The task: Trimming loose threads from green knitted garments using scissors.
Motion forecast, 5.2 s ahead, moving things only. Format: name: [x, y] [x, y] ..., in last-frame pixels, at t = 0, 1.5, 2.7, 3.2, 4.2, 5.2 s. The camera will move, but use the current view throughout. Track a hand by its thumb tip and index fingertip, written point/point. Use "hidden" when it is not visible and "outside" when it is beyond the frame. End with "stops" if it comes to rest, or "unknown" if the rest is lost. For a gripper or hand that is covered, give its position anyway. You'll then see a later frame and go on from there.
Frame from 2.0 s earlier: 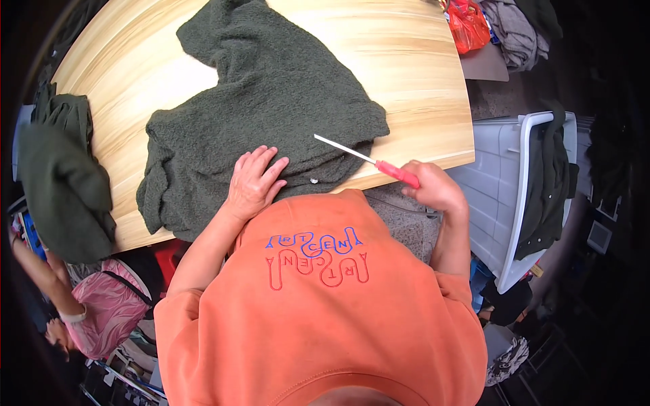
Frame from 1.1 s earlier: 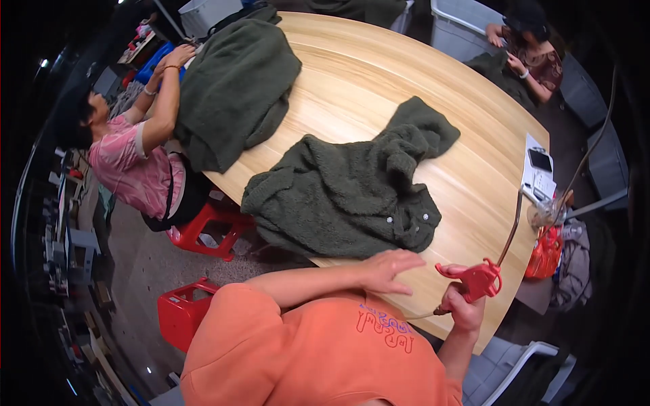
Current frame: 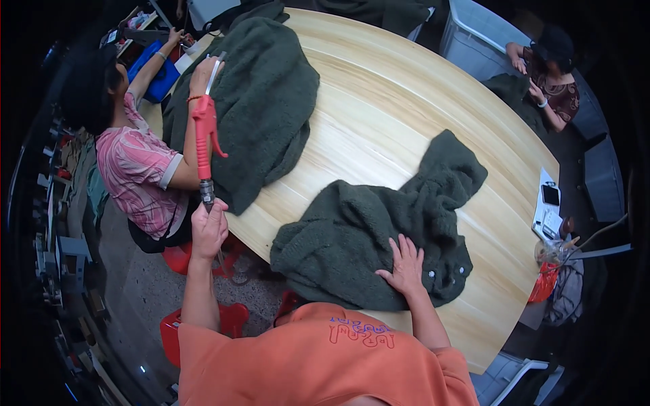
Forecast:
red air blow gun: [206, 127] [383, 323] stops
dark green knitted cardigan: [376, 239] [417, 245] [433, 287] [433, 290] [451, 285] [445, 273]
left hand: [217, 202]/[224, 207] [296, 199]/[282, 177] [409, 260]/[409, 257] [430, 271]/[440, 247] [435, 303]/[437, 304] [426, 300]/[433, 298]
right hand: [378, 275]/[394, 239] [444, 292]/[451, 298] [462, 341]/[468, 333] [421, 363]/[425, 353] [430, 332]/[441, 324] [429, 312]/[436, 307]

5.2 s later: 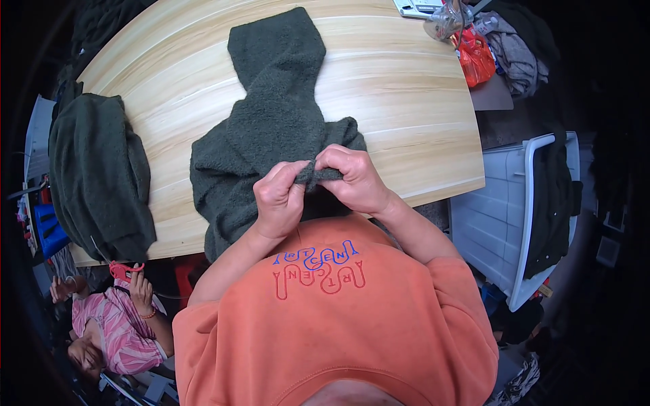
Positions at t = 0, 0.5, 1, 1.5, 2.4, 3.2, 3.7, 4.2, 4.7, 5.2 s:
left hand: [304, 171]/[308, 164] [291, 179]/[299, 164] [294, 174]/[295, 167] [294, 178]/[292, 176] [308, 184]/[303, 185] [305, 180]/[302, 188] [301, 197]/[303, 188] [299, 192]/[302, 183] [298, 195]/[302, 192] [293, 194]/[297, 191]
right hand: [320, 179]/[318, 169] [313, 169]/[309, 162] [348, 174]/[342, 162] [381, 178]/[377, 165] [338, 221]/[329, 219] [324, 193]/[317, 188] [315, 194]/[313, 194] [317, 191]/[315, 183] [325, 200]/[320, 190] [322, 197]/[316, 187]

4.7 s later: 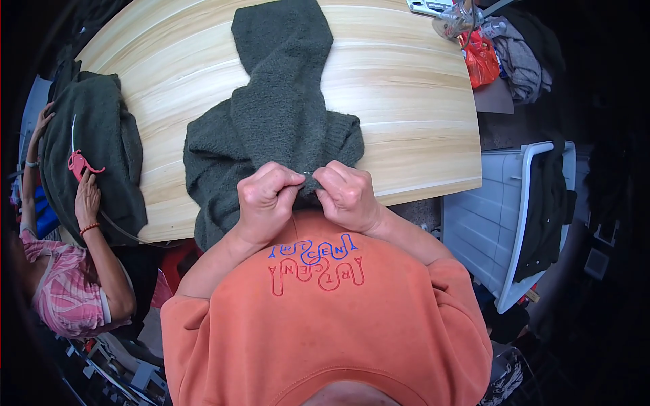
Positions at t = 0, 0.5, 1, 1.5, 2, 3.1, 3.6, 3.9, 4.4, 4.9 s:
left hand: [295, 182]/[299, 179] [290, 181]/[295, 178] [296, 191]/[302, 186] [288, 153]/[291, 149] [283, 165]/[282, 168] [319, 182]/[315, 182] [307, 169]/[310, 167] [303, 171]/[302, 167] [315, 176]/[314, 174] [315, 170]/[315, 174]
right hand: [322, 189]/[318, 179] [320, 186]/[315, 175] [319, 183]/[315, 177] [357, 152]/[354, 142] [392, 158]/[397, 144] [337, 191]/[334, 185] [335, 184]/[335, 180] [341, 183]/[342, 177] [326, 191]/[325, 187] [328, 186]/[329, 179]

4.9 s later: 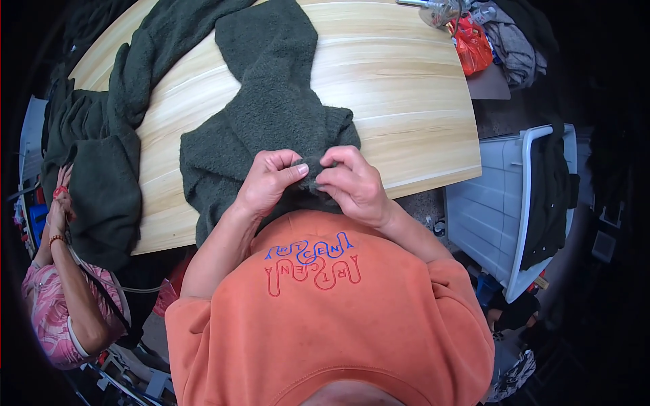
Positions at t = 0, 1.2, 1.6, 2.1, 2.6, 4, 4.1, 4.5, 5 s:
left hand: [307, 170]/[307, 174] [294, 167]/[300, 163] [294, 165]/[298, 162] [294, 163]/[298, 160] [301, 166]/[303, 165] [297, 152]/[299, 152] [303, 158]/[304, 160] [313, 160]/[314, 160] [302, 146]/[303, 145]
right hand: [321, 185]/[321, 178] [312, 168]/[315, 163] [310, 166]/[313, 162] [311, 172]/[319, 171] [318, 163]/[324, 164] [318, 159]/[316, 161] [313, 161]/[314, 160] [317, 154]/[317, 150] [351, 174]/[356, 165]

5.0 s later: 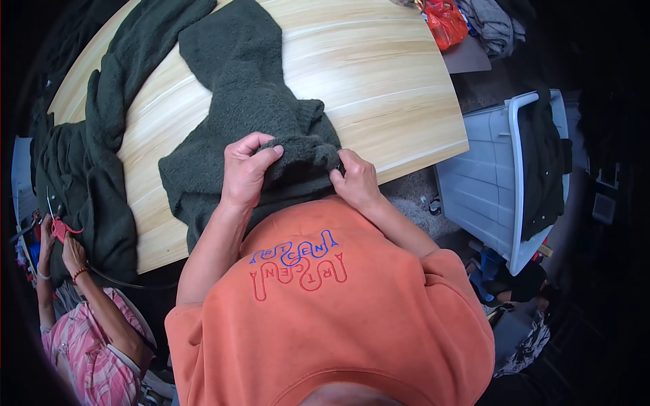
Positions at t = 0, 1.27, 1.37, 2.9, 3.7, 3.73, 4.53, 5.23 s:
dark green knitted cardigan: [249, 132] [348, 138] [341, 136] [333, 146] [290, 128] [290, 129] [289, 136] [291, 140]
left hand: [278, 148]/[279, 146] [320, 135]/[313, 138] [318, 141]/[310, 143] [304, 147]/[305, 148] [303, 161]/[306, 150] [303, 162]/[307, 150] [298, 174]/[306, 170] [291, 172]/[303, 172]
right hand: [334, 167]/[338, 157] [389, 152]/[395, 140] [365, 169]/[366, 164] [400, 166]/[405, 156] [324, 166]/[318, 161] [324, 165]/[318, 160] [323, 176]/[326, 173] [323, 175]/[318, 171]

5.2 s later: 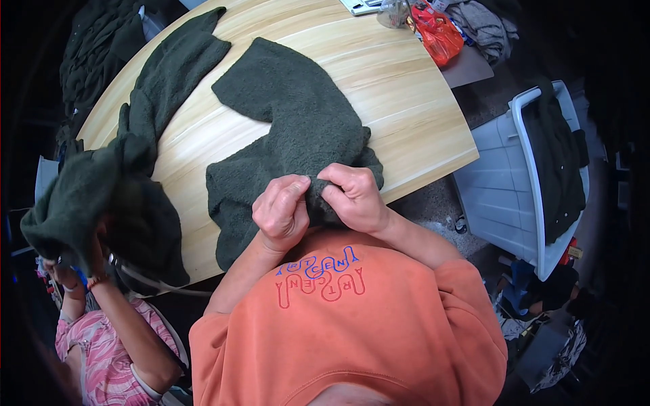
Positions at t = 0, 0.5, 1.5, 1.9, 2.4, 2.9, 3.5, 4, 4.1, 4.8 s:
dark green knitted cardigan: [295, 152] [321, 141] [320, 148] [318, 160] [317, 160] [318, 160] [317, 159] [319, 165] [323, 165] [347, 197]
dark green knitted cardigan: [107, 203] [107, 203] [107, 203] [107, 203] [107, 203] [107, 203] [107, 203] [107, 203] [107, 203] [300, 112]
left hand: [296, 180]/[305, 178] [298, 185]/[300, 180] [323, 197]/[326, 192] [331, 223]/[328, 215] [327, 216]/[326, 213] [322, 211]/[328, 208] [323, 206]/[328, 205] [327, 220]/[331, 204] [316, 217]/[324, 207] [342, 105]/[351, 95]
right hand: [326, 182]/[321, 179] [322, 173]/[319, 167] [343, 194]/[331, 187] [347, 218]/[334, 214] [344, 216]/[337, 212] [345, 214]/[335, 208] [335, 216]/[339, 214] [334, 218]/[332, 204] [342, 211]/[341, 178] [377, 194]/[381, 186]

